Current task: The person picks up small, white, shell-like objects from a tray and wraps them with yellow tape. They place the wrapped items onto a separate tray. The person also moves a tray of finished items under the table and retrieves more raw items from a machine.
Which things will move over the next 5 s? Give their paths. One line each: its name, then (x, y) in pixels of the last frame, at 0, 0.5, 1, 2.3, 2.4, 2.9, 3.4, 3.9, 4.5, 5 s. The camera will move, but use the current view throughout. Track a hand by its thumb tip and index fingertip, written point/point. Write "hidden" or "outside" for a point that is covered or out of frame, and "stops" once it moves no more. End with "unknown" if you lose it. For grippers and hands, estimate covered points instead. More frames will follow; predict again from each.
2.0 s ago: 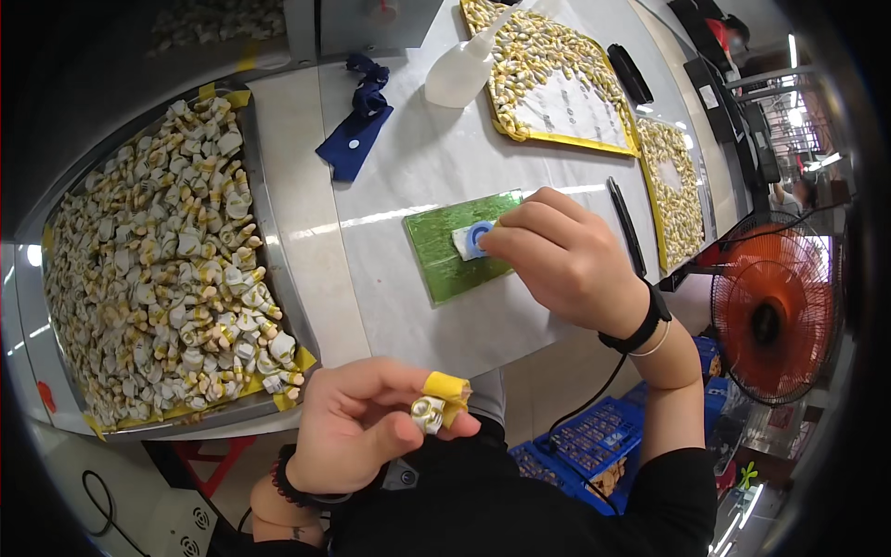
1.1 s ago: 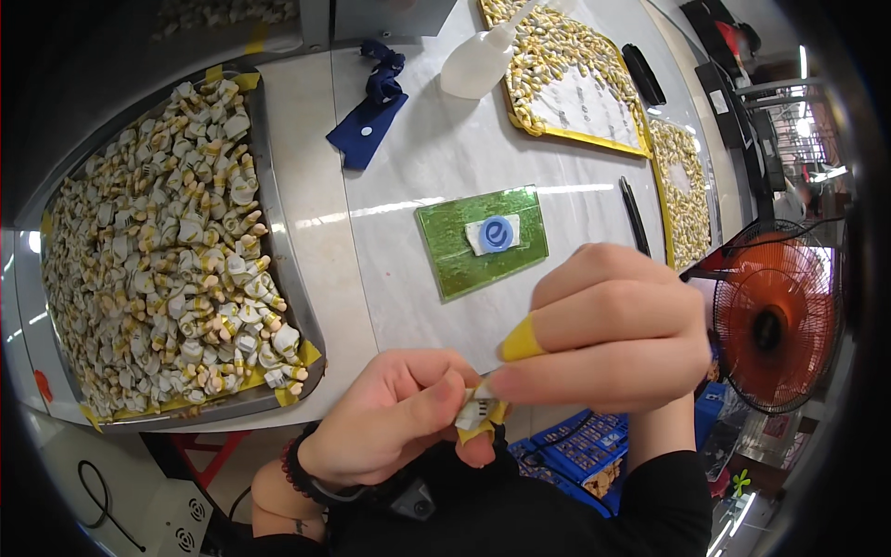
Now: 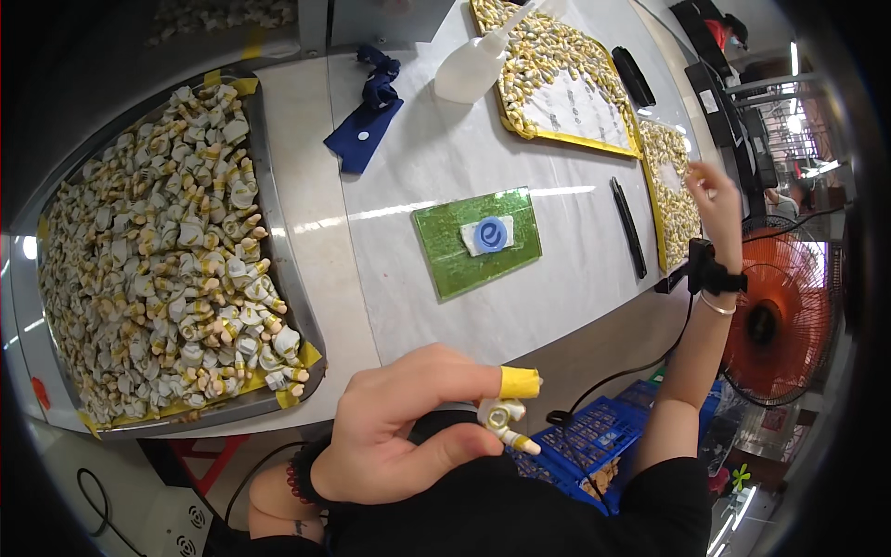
white and yellow figurine torso: (497, 416) (465, 407) (454, 397) (443, 397) (463, 392) (466, 378) (491, 443) (492, 398) (496, 418) (440, 464)
small yellow-striped figurine arm: (521, 443) (490, 434) (476, 421) (452, 417) (457, 403) (469, 384) (522, 457) (522, 417) (508, 437) (450, 479)
small yellow-striped figurine arm: hidden hidden hidden (528, 355) (518, 387) (497, 384) (506, 429) (515, 390) (492, 415) hidden
left hand: (502, 450)/(497, 381) (472, 437)/(468, 377) (459, 420)/(459, 367) (424, 441)/(455, 363) (428, 407)/(478, 360) (435, 383)/(469, 357) (500, 456)/(478, 425) (510, 425)/(481, 384) (494, 440)/(490, 397) (401, 470)/(381, 437)
right hand: (690, 184)/(691, 169) (689, 190)/(685, 182) (613, 229)/(608, 215) (539, 331)/(547, 322) (520, 378)/(542, 380) (515, 399)/(524, 390) (502, 422)/(517, 420) (512, 395)/(517, 392) (510, 439)/(524, 405) (520, 451)/(519, 421)

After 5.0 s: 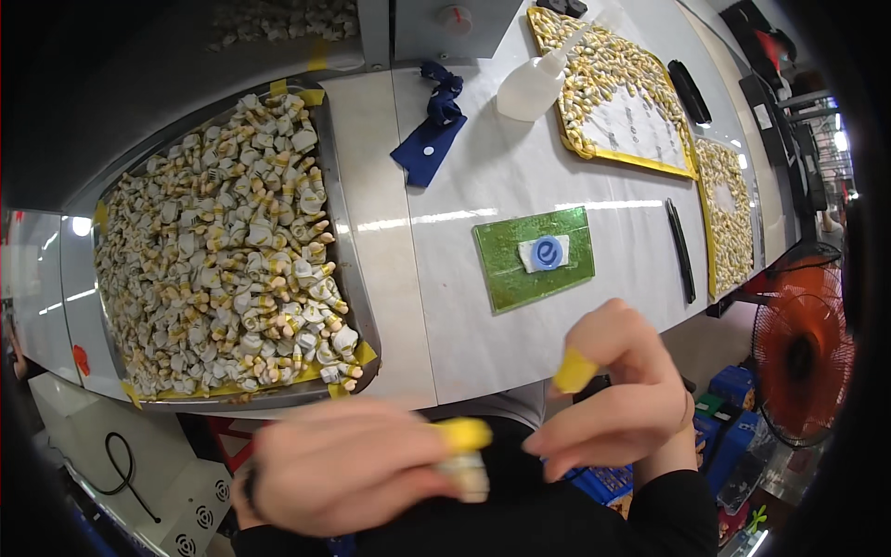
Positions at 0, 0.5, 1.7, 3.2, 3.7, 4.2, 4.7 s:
white and yellow figurine torso: hidden hidden (489, 469) (506, 414) (511, 431) (509, 400) (508, 417)
small yellow-striped figurine arm: hidden hidden hidden (520, 395) (527, 402) (534, 407) (535, 433)
left hand: (430, 474)/(415, 443) (180, 58)/(188, 25) (478, 492)/(501, 449) (487, 393)/(499, 412) (494, 409)/(515, 426) (520, 423)/(519, 374) (526, 449)/(502, 384)
right hand: (544, 467)/(545, 439) (618, 400)/(635, 375) (634, 120)/(639, 120) (557, 374)/(543, 380) (547, 407)/(548, 383) (593, 389)/(586, 385) (722, 222)/(722, 209)

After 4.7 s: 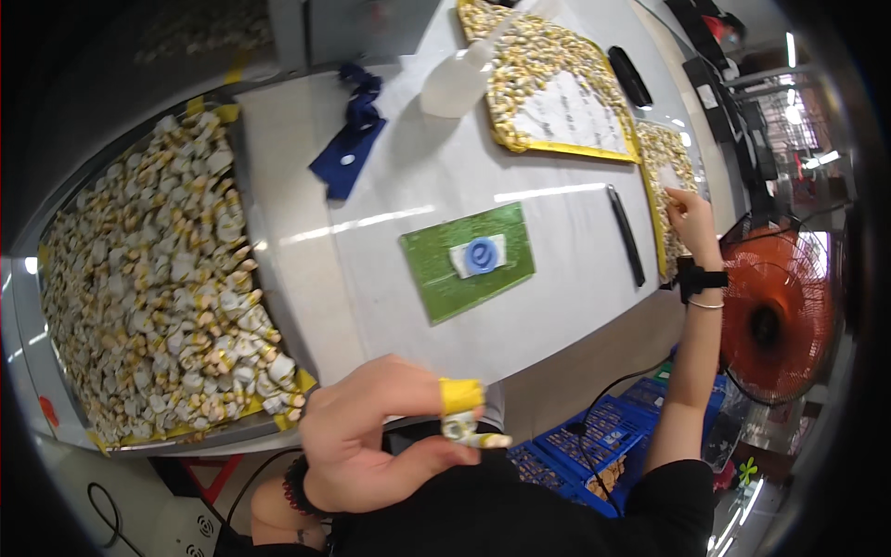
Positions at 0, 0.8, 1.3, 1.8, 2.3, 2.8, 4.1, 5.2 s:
white and yellow figurine torso: (458, 427) (399, 436) (378, 458) (429, 452) (455, 459) (452, 434) hidden (305, 555)
small yellow-striped figurine arm: (489, 441) (424, 453) (404, 476) (462, 467) (483, 468) (481, 458) hidden hidden
small yellow-striped figurine arm: hidden (571, 236) (546, 309) (490, 428) (464, 445) (475, 434) hidden hidden
left hand: (481, 458)/(448, 395) (426, 460)/(399, 399) (415, 488)/(379, 422) (460, 462)/(428, 421) (467, 465)/(442, 443) (481, 442)/(452, 412) (65, 266)/(49, 214) outside
right hand: (668, 204)/(667, 191) (586, 245)/(587, 228) (508, 267)/(494, 260) (509, 397)/(509, 401) (470, 437)/(485, 431) (482, 432)/(493, 425) (572, 363)/(583, 331) (623, 131)/(621, 125)

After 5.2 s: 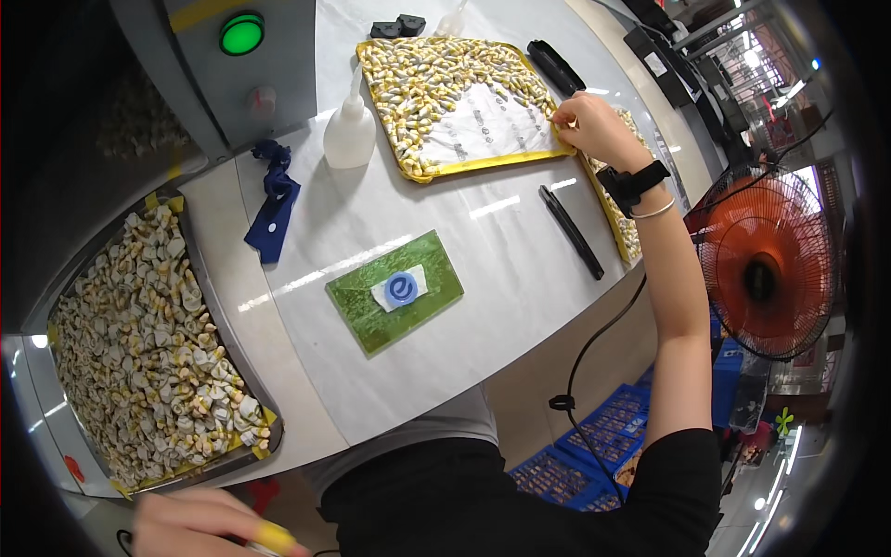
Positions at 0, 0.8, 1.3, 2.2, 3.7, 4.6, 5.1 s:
white and yellow figurine torso: (262, 550) (317, 550) (333, 479) (367, 439) (390, 449) (405, 459) (412, 435)
small yellow-striped figurine arm: hidden hidden hidden hidden hidden (409, 461) (419, 437)
left hand: outside outside/(348, 543) (325, 503)/(347, 453) (342, 440)/(392, 419) (394, 472)/(399, 424) (382, 466)/(425, 453) (409, 448)/(416, 422)
right hand: (563, 126)/(560, 120) (569, 130)/(568, 126) (518, 188)/(508, 181) (424, 331)/(408, 328) (404, 450)/(389, 446) (434, 445)/(409, 450) (450, 427)/(428, 420)

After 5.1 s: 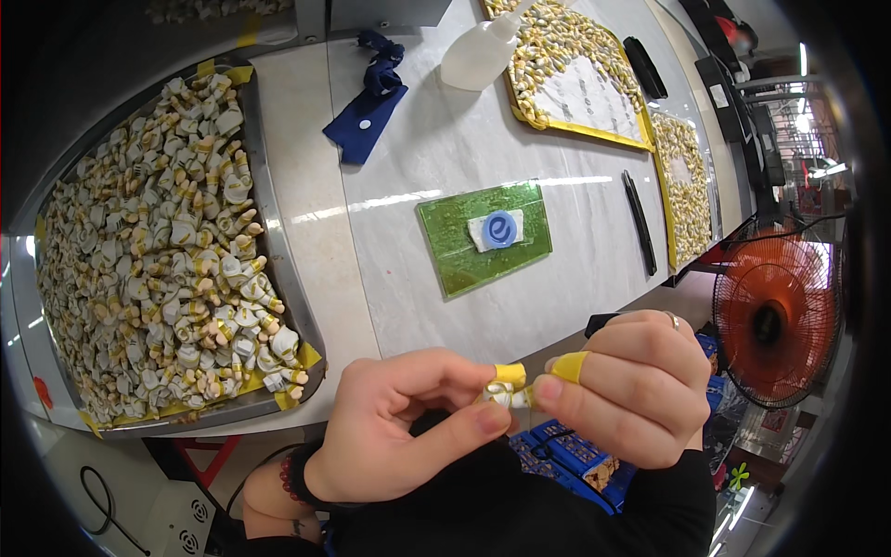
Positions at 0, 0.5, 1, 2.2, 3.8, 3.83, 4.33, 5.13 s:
white and yellow figurine torso: (498, 397) (450, 391) (444, 382) (484, 431) (501, 430) (503, 434) (508, 444) (502, 460)
small yellow-striped figurine arm: (522, 398) (521, 240) (509, 235) (492, 408) (520, 442) (520, 444) (528, 454) (510, 437)
left hand: (499, 411)/(501, 382) (451, 397)/(454, 364) (417, 367)/(465, 374) (460, 412)/(496, 428) (492, 453)/(502, 412) (493, 458)/(500, 418) (504, 481)/(501, 435) (501, 439)/(515, 481)
right hand: (550, 390)/(549, 378) (566, 253)/(553, 228) (554, 258)/(541, 233) (525, 396)/(506, 387) (541, 420)/(532, 441) (542, 421)/(532, 443) (546, 423)/(538, 450) (530, 440)/(519, 416)

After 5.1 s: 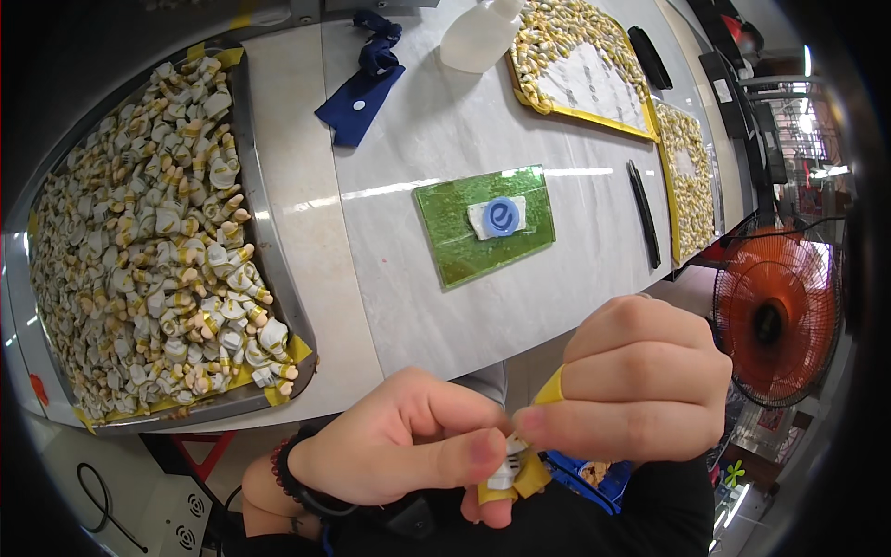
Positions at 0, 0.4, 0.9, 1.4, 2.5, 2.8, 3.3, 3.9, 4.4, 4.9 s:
white and yellow figurine torso: (505, 464) (499, 466) (497, 468) (491, 456) (436, 468) (419, 479) (399, 460) (356, 480) (374, 481) (391, 448)
small yellow-striped figurine arm: (517, 441) hidden hidden hidden (450, 494) (432, 491) (401, 485) (369, 506) (397, 509) (426, 464)
small yellow-striped figurine arm: hidden hidden hidden hidden hidden hidden hidden (685, 162) (518, 226) (511, 230)
left hand: (507, 443)/(518, 484) (493, 443)/(521, 476) (479, 443)/(521, 468) (471, 430)/(524, 456) (455, 502)/(447, 416) (421, 520)/(439, 434) (407, 496)/(405, 413) (385, 514)/(381, 431) (402, 527)/(391, 442) (448, 482)/(393, 408)
right hand: (537, 444)/(527, 420) (529, 441)/(518, 416) (526, 441)/(512, 412) (528, 420)/(523, 400) (797, 262)/(796, 248) (697, 208)/(696, 194) (686, 201)/(688, 197) (696, 181)/(691, 169) (545, 231)/(542, 221) (543, 243)/(545, 237)

